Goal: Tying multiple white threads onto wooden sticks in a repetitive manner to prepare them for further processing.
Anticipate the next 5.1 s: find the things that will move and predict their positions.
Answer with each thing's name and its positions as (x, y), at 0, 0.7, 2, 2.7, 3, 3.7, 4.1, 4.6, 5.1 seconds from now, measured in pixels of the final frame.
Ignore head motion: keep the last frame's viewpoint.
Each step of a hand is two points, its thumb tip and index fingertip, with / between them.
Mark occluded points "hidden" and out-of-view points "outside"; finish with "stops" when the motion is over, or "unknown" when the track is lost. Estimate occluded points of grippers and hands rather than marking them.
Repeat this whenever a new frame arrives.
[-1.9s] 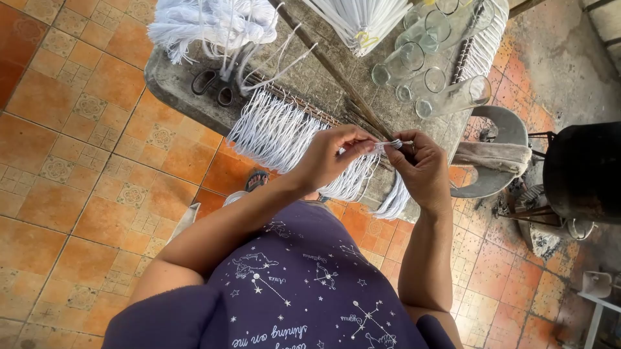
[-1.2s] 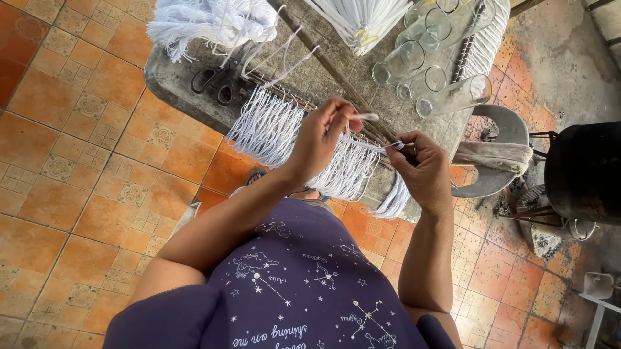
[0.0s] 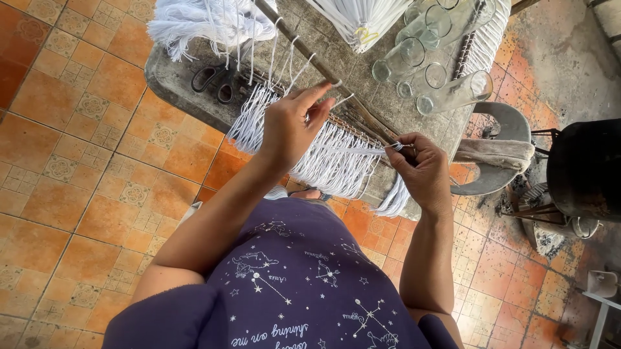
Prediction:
wooden stick with white thread loops: (322, 70) (337, 52) (332, 59) (324, 53) (333, 56) (339, 52) (338, 51) (339, 50) (300, 56)
left hand: (330, 101)/(331, 86) (308, 112)/(317, 100) (350, 109)/(356, 109) (377, 112)/(379, 102) (389, 134)/(393, 127) (387, 131)/(384, 123) (373, 116)/(375, 113) (327, 133)/(328, 130) (344, 117)/(354, 81)
right hand: (387, 149)/(391, 146) (394, 137)/(402, 137) (390, 144)/(395, 141) (393, 148)/(398, 144) (396, 145)/(400, 138) (386, 130)/(390, 126) (393, 131)/(395, 128) (406, 137)/(410, 126) (406, 149)/(411, 142)

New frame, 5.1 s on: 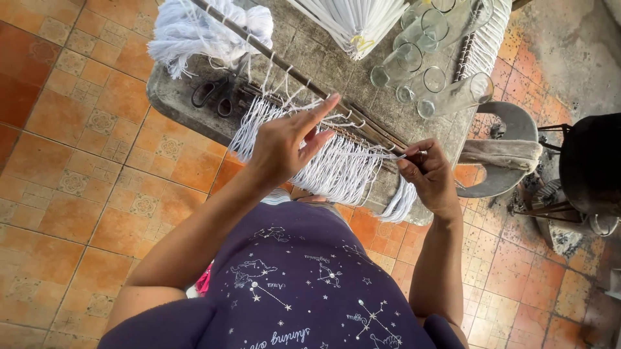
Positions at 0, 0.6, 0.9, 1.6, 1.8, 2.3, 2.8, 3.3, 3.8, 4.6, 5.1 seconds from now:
wooden stick with white thread loops: (291, 72) (301, 71) (299, 74) (311, 74) (325, 72) (328, 74) (306, 80) (295, 92) (309, 112) (318, 193) (327, 131)
left hand: (333, 135)/(340, 100) (357, 162)/(366, 146) (385, 159)/(379, 143) (361, 149)/(361, 150) (342, 161)/(333, 165) (355, 164)/(367, 140) (371, 164)/(376, 151) (303, 177)/(306, 178) (316, 152)/(318, 139) (308, 188)/(315, 183) (319, 124)/(318, 123)
right hand: (401, 160)/(407, 152) (406, 153)/(404, 146) (402, 147)/(399, 142) (387, 158)/(396, 142) (420, 145)/(409, 138) (436, 145)/(416, 141) (438, 162)/(417, 156) (447, 183)/(426, 181) (457, 206)/(436, 207) (426, 233)/(410, 239) (391, 166)/(402, 164)

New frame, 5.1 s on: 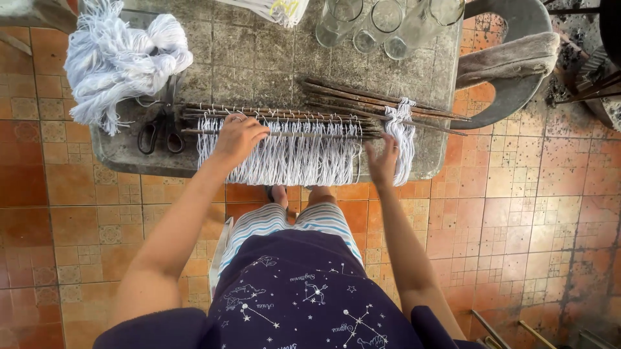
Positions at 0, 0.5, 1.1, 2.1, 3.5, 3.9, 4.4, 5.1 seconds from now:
wooden stick with white thread loops: (281, 134) (277, 121) (275, 115) (282, 113) hidden hidden hidden hidden
wooden stick with white thread loops: (386, 117) (386, 117) (386, 117) (406, 120) (219, 99) (204, 109) (197, 116) (195, 124)
left hand: (267, 133)/(266, 131) (269, 123)/(268, 120) (267, 114)/(267, 114) (401, 117)/(404, 114) (263, 194)/(263, 163) (273, 196)/(276, 188) (213, 172)/(217, 169) (212, 172)/(192, 154)
right hand: (366, 143)/(380, 135) (316, 146)/(333, 120) (316, 141)/(333, 113) (442, 137)/(447, 131) (295, 177)/(298, 169) (287, 183)/(286, 175) (324, 180)/(322, 176) (333, 190)/(334, 189)

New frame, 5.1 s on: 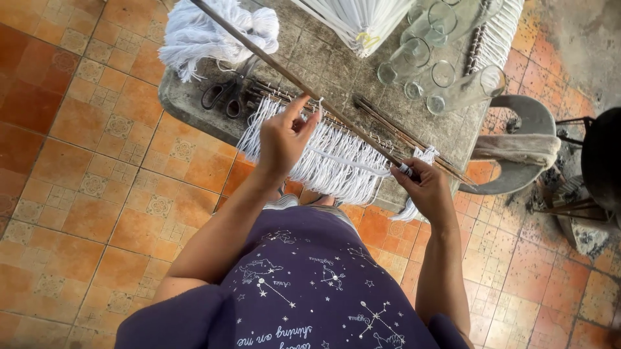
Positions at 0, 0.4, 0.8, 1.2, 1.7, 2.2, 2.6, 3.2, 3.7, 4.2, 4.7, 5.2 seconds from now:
wooden stick with white thread loops: (299, 83) (306, 93) (325, 114) (334, 109) (357, 82) (318, 76) (313, 81) (326, 86) (327, 87) (351, 83) (330, 85) (344, 77)
left hand: (316, 115)/(309, 95) (320, 130)/(300, 98) (259, 90)/(274, 83) (257, 91)/(270, 79) (359, 183)/(360, 166) (366, 137)/(369, 142) (277, 78)/(291, 91) (264, 78)/(264, 82) (296, 92)/(295, 88) (290, 182)/(275, 187) (374, 159)/(381, 162) (331, 131)/(338, 114)
right hand: (394, 171)/(394, 171) (399, 176)/(401, 175) (408, 185)/(410, 184) (416, 187)/(418, 186) (406, 170)/(407, 172) (392, 164)/(395, 169) (400, 172)/(403, 176) (418, 181)/(421, 186) (418, 180)/(421, 185) (413, 179)/(417, 177) (394, 167)/(398, 164) (408, 165)/(411, 166)

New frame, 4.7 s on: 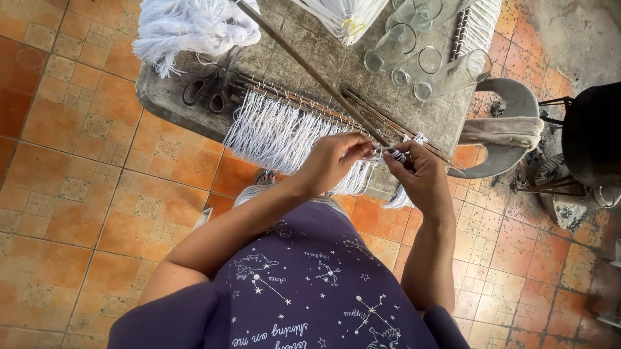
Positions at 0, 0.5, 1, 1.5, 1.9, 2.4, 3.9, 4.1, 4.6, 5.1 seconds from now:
wooden stick with white thread loops: (316, 76) (331, 66) (318, 70) (310, 82) (320, 77) (299, 90) (332, 78) (307, 83) (311, 80) (309, 78)
left hand: (366, 150)/(372, 153) (321, 124)/(326, 106) (329, 118)/(334, 114) (326, 127)/(331, 129) (329, 125)/(334, 122) (326, 128)/(322, 101) (305, 177)/(300, 169) (370, 167)/(372, 152) (306, 104)/(316, 113) (280, 84)/(280, 80)
right hand: (385, 158)/(389, 154) (399, 154)/(403, 155) (395, 158)/(400, 159) (391, 163)/(398, 163) (395, 161)/(401, 162) (384, 164)/(387, 165) (394, 158)/(396, 159) (377, 154)/(380, 154) (385, 158)/(389, 156) (388, 160)/(394, 160)

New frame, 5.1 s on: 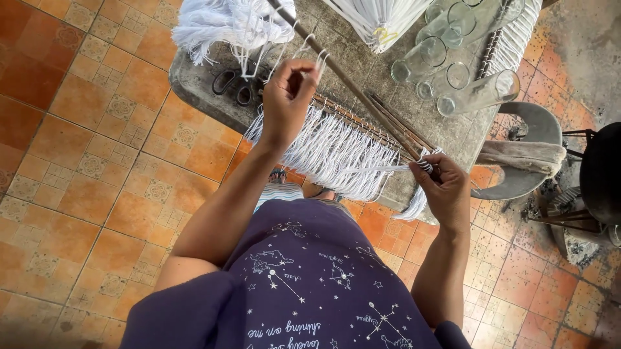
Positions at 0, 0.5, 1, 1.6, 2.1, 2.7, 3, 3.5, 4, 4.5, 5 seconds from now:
wooden stick with white thread loops: (343, 78) (345, 77) (352, 74) (327, 76) (337, 76) (341, 79) (333, 78) (332, 74) (351, 69) (325, 74) (330, 70)
left hand: (317, 79)/(318, 75) (318, 97)/(311, 103) (366, 162)/(364, 150) (375, 148)/(382, 148) (384, 147)/(389, 144) (357, 134)/(367, 129) (362, 138)/(351, 101) (313, 94)/(330, 81) (352, 175)/(340, 175) (381, 145)/(383, 147) (376, 146)/(374, 150)
right hand: (412, 166)/(418, 167) (411, 163)/(417, 162) (410, 155)/(416, 154) (397, 156)/(403, 153) (401, 154)/(408, 151) (404, 153)/(407, 152) (400, 154)/(403, 152) (404, 160)/(412, 152) (413, 146)/(413, 142) (391, 152)/(399, 147) (380, 139)/(385, 137)

